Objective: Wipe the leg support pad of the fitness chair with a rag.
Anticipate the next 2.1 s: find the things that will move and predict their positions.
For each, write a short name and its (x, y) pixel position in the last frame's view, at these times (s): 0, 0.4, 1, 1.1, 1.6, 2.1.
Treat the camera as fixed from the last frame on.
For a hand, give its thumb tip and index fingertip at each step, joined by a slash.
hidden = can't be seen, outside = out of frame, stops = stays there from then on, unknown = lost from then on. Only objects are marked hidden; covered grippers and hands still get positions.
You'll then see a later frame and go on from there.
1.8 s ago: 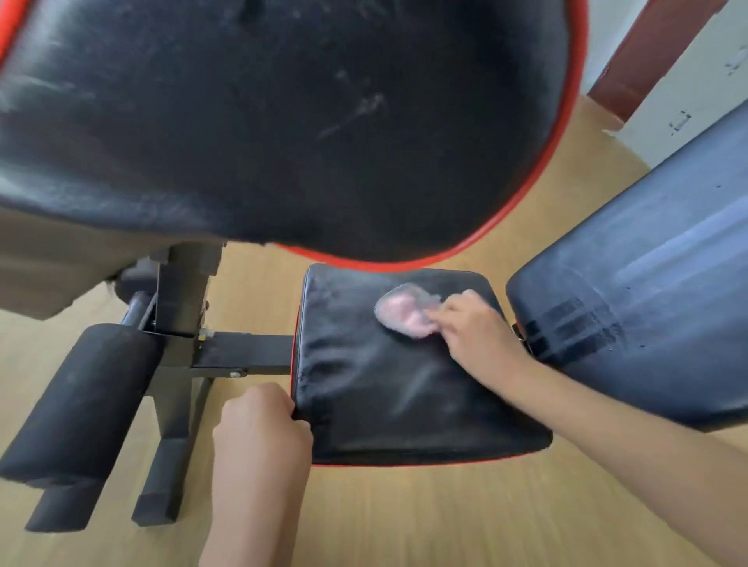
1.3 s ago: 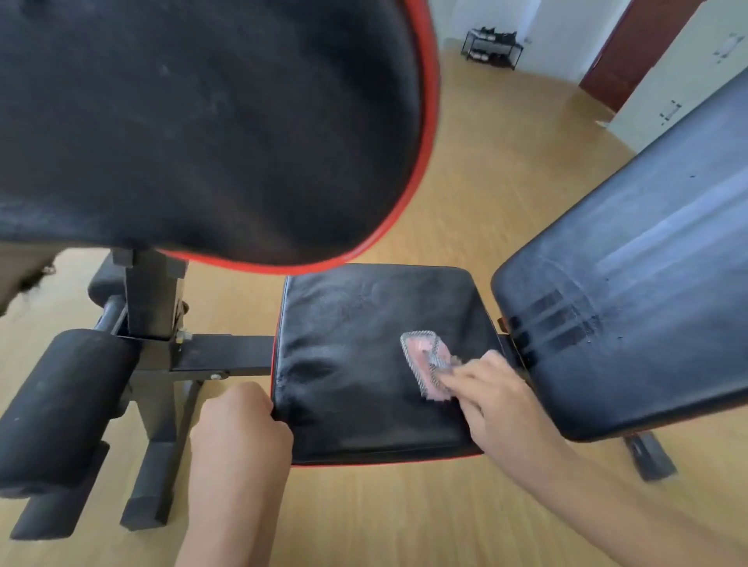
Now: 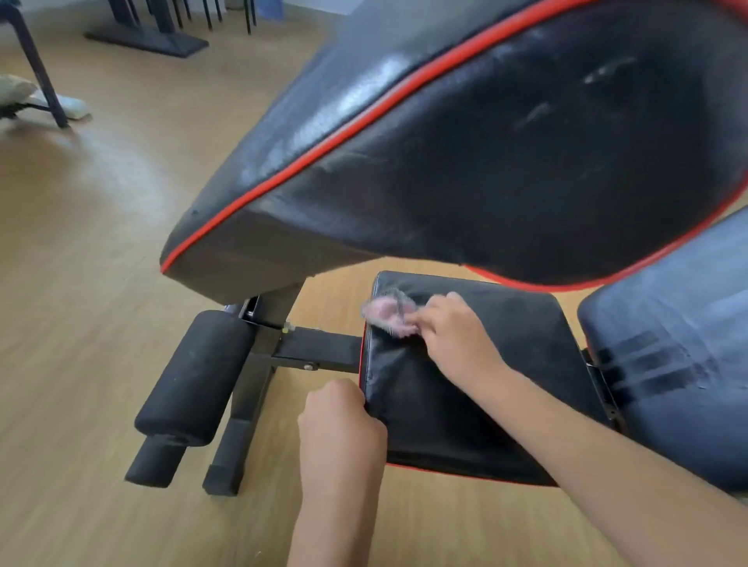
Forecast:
pink rag with gray trim: (392, 313) (379, 398) (421, 403) (517, 380) (511, 397) (343, 383)
left hand: (347, 429)/(352, 428) (351, 419)/(360, 429) (348, 415)/(367, 394) (345, 426)/(361, 408) (343, 415)/(359, 381) (369, 415)/(358, 403)
right hand: (425, 320)/(408, 318) (422, 417)/(394, 421) (477, 425)/(460, 425) (554, 426)/(537, 416) (548, 456)/(527, 446) (386, 374)/(369, 389)

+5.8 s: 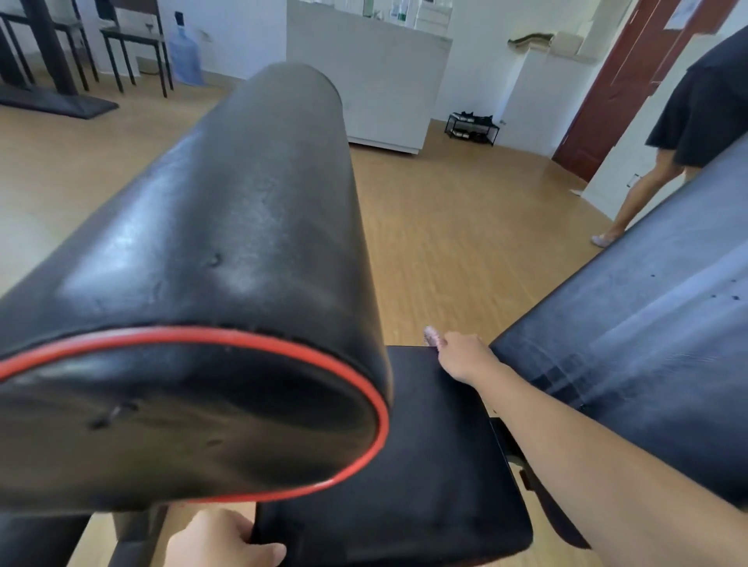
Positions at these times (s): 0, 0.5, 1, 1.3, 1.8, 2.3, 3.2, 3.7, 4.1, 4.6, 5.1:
pink rag with gray trim: (434, 338) (479, 405) (503, 446) (493, 436) outside outside outside outside outside (498, 465) (516, 520)
left hand: (288, 535)/outside (289, 553)/(252, 561) (275, 553)/outside (277, 547)/outside (276, 541)/outside (270, 541)/(254, 561) (263, 522)/outside (270, 521)/outside (270, 519)/(250, 566) (272, 518)/(250, 560) (269, 518)/(244, 557)
right hand: (433, 333)/(438, 348) (491, 429)/(487, 404) (520, 486)/(505, 475) (506, 453)/(494, 445) (399, 552)/outside outside (388, 522)/(361, 557) (491, 537)/(486, 552) (493, 535)/(496, 549) (515, 464)/(497, 469) (525, 486)/(528, 512)

